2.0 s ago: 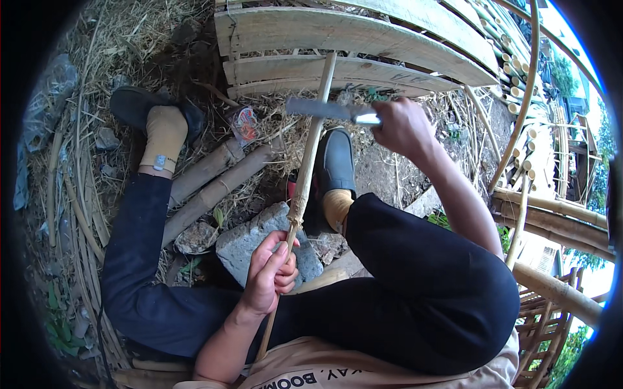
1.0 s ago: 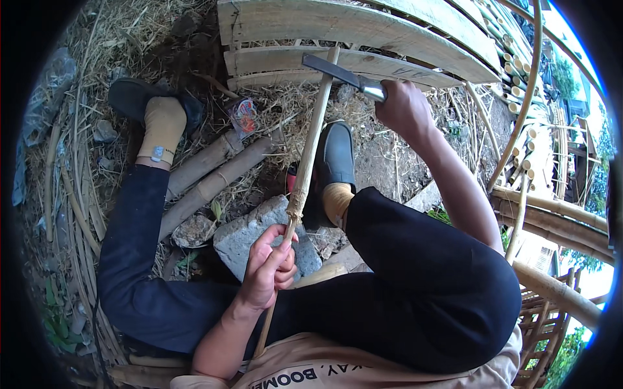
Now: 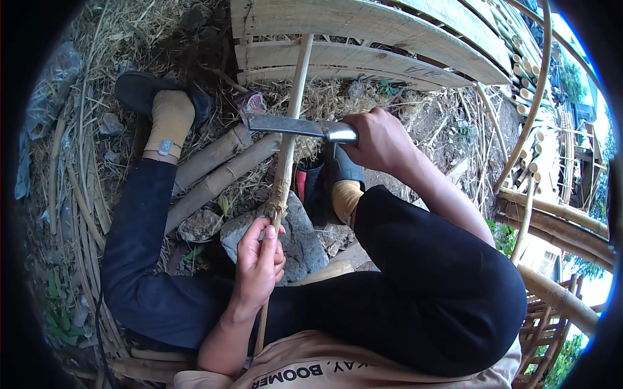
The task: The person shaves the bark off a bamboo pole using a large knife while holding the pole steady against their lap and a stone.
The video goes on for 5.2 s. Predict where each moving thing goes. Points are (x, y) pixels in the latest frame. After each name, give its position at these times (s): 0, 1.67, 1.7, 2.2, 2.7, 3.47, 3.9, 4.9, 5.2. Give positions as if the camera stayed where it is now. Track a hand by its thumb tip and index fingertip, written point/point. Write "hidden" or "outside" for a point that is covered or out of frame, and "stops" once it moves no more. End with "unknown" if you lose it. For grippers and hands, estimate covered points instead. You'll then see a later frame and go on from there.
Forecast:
pale split bamboo stick: (279, 196) (291, 196) (289, 192) (284, 194) (294, 197) (297, 198) (294, 198) (286, 199) (287, 198)
large steel knife: (313, 128) (320, 145) (319, 142) (343, 80) (323, 142) (327, 143) (354, 93) (360, 89) (363, 94)
left hand: (273, 227)/(283, 233) (284, 233)/(291, 239) (283, 232)/(289, 238) (280, 230)/(288, 236) (285, 231)/(294, 236) (289, 232)/(298, 236) (288, 231)/(296, 236) (282, 229)/(284, 229) (284, 229)/(287, 230)
right hand: (351, 142)/(351, 134) (347, 146)/(346, 140) (346, 144)/(347, 137) (371, 103)/(369, 96) (354, 142)/(349, 133) (359, 145)/(353, 137) (373, 113)/(375, 110) (381, 107)/(381, 101) (369, 115)/(380, 116)

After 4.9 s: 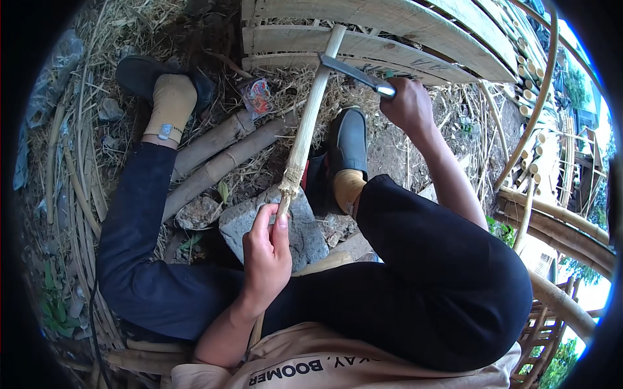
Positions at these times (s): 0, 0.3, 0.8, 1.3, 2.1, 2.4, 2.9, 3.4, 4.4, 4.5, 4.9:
large steel knife: (366, 80) (370, 85) (338, 118) (376, 68) (351, 90) (358, 91) (350, 91) (379, 76) (378, 69) (374, 81) (342, 95)
left hand: (284, 216)/(286, 217) (286, 216)/(289, 218) (289, 219)/(289, 212) (288, 222)/(290, 219) (288, 219)/(292, 223) (287, 223)/(291, 226) (286, 222)/(289, 223) (287, 226)/(291, 226) (289, 229)/(291, 227) (286, 229)/(289, 228) (281, 225)/(282, 221)
right hand: (387, 98)/(387, 92) (375, 105)/(386, 107) (370, 129)/(370, 122) (397, 92)/(398, 86) (377, 100)/(378, 94) (383, 109)/(383, 102) (377, 108)/(378, 102) (398, 99)/(397, 92) (406, 90)/(405, 81) (398, 100)/(397, 92) (373, 111)/(374, 106)

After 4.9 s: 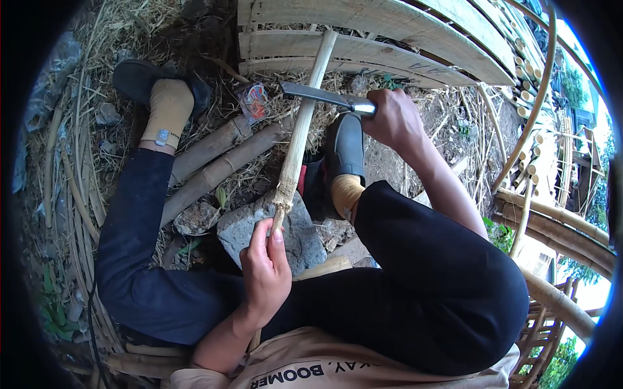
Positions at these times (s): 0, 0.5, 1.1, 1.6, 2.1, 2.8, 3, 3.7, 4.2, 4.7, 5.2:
pale split bamboo stick: (285, 192) (286, 195) (290, 197) (298, 200) (301, 201) (316, 210) (314, 212) (311, 210) (315, 219) (310, 218) (318, 211)
large steel knife: (339, 99) (368, 63) (335, 95) (348, 101) (366, 93) (392, 111) (391, 111) (373, 122) (385, 116) (446, 113) (385, 117)
left hand: (278, 232)/(279, 228) (278, 231)/(279, 228) (286, 230)/(289, 230) (289, 237)/(295, 242) (287, 247)/(291, 247) (299, 252)/(302, 252) (299, 254)/(300, 257) (298, 253)/(300, 253) (301, 258)/(302, 254) (298, 256)/(299, 256) (304, 252)/(307, 255)
right hand: (370, 116)/(371, 110) (393, 90)/(393, 83) (369, 110)/(370, 104) (376, 118)/(377, 115) (397, 110)/(397, 105) (418, 124)/(415, 118) (427, 122)/(424, 119) (403, 137)/(403, 131) (411, 127)/(410, 120) (452, 131)/(451, 125) (408, 138)/(406, 135)

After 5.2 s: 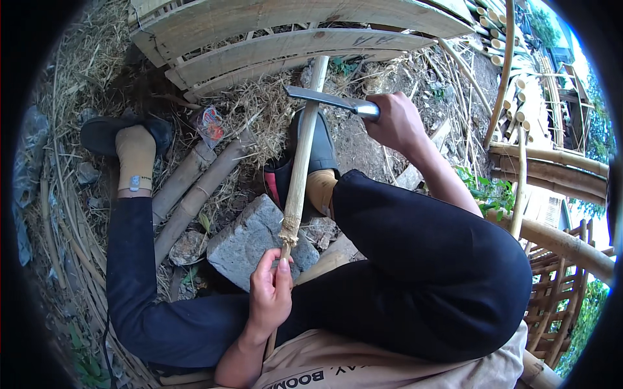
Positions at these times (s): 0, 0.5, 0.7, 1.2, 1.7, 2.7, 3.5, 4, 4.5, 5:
pale split bamboo stick: (292, 216) (292, 218) (289, 222) (295, 222) (281, 213) (233, 216) (279, 221) (289, 223) (297, 227) (290, 222)
large steel knife: (342, 103) (341, 102) (342, 101) (380, 69) (341, 94) (259, 74) (330, 95) (346, 99) (357, 104) (414, 87)
left hand: (286, 260)/(291, 261) (283, 265)/(286, 264) (282, 266)/(284, 262) (284, 267)/(286, 265) (277, 259)/(282, 259) (239, 257)/(246, 256) (276, 270)/(278, 267) (282, 272)/(284, 268) (289, 270)/(288, 262) (281, 267)/(284, 270)
right hand: (370, 118)/(369, 115) (371, 113)/(370, 108) (374, 110)/(373, 105) (409, 92)/(403, 86) (367, 109)/(365, 103) (300, 73)/(301, 68) (354, 101)/(350, 91) (367, 106)/(362, 96) (378, 109)/(376, 98) (413, 102)/(414, 101)

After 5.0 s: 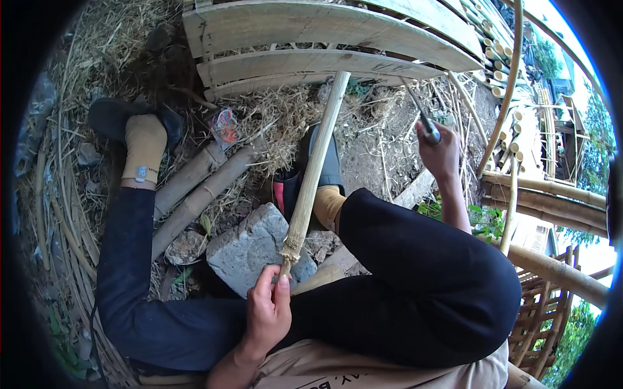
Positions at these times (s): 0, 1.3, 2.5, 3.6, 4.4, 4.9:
pale split bamboo stick: (297, 231) (309, 236) (272, 223) (263, 226) (259, 222) (259, 220)
large steel knife: (422, 114) (379, 118) (303, 143) (299, 154) (275, 173) (275, 179)
left hand: (285, 275)/(287, 277) (296, 279)/(297, 278) (266, 261)/(273, 262) (252, 244)/(267, 258) (254, 252)/(267, 258) (253, 251)/(268, 256)
right hand: (420, 128)/(420, 127) (398, 125)/(399, 119) (333, 151)/(336, 143) (342, 146)/(357, 138) (327, 168)/(334, 154) (320, 176)/(326, 165)

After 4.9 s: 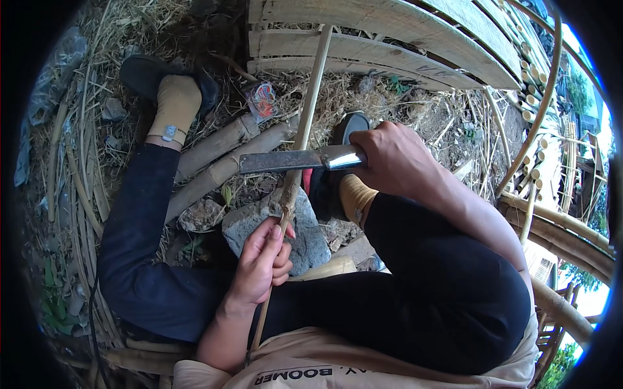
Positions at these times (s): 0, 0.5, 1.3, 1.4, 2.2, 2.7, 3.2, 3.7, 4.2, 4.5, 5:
pale split bamboo stick: (289, 196) (291, 198) (295, 195) (295, 195) (300, 196) (309, 204) (292, 192) stops
large steel knife: (311, 159) (314, 151) (325, 146) (324, 147) (332, 139) (371, 99) (330, 134) (314, 141) (329, 100) (332, 102) (321, 122)
left hand: (277, 227)/(291, 235) (279, 225)/(290, 238) (282, 225)/(293, 238) (282, 226)/(293, 237) (286, 230)/(295, 241) (296, 233)/(303, 246) (282, 232)/(289, 243) (276, 226)/(285, 236) unknown
right hand: (357, 164)/(365, 154) (356, 158)/(366, 151) (367, 151)/(369, 143) (366, 151)/(368, 144) (375, 141)/(376, 135) (406, 113)/(407, 113) (376, 139)/(375, 132) (359, 138)/(359, 131) (372, 109)/(370, 102) (370, 116)/(370, 111) (370, 116)/(366, 112)

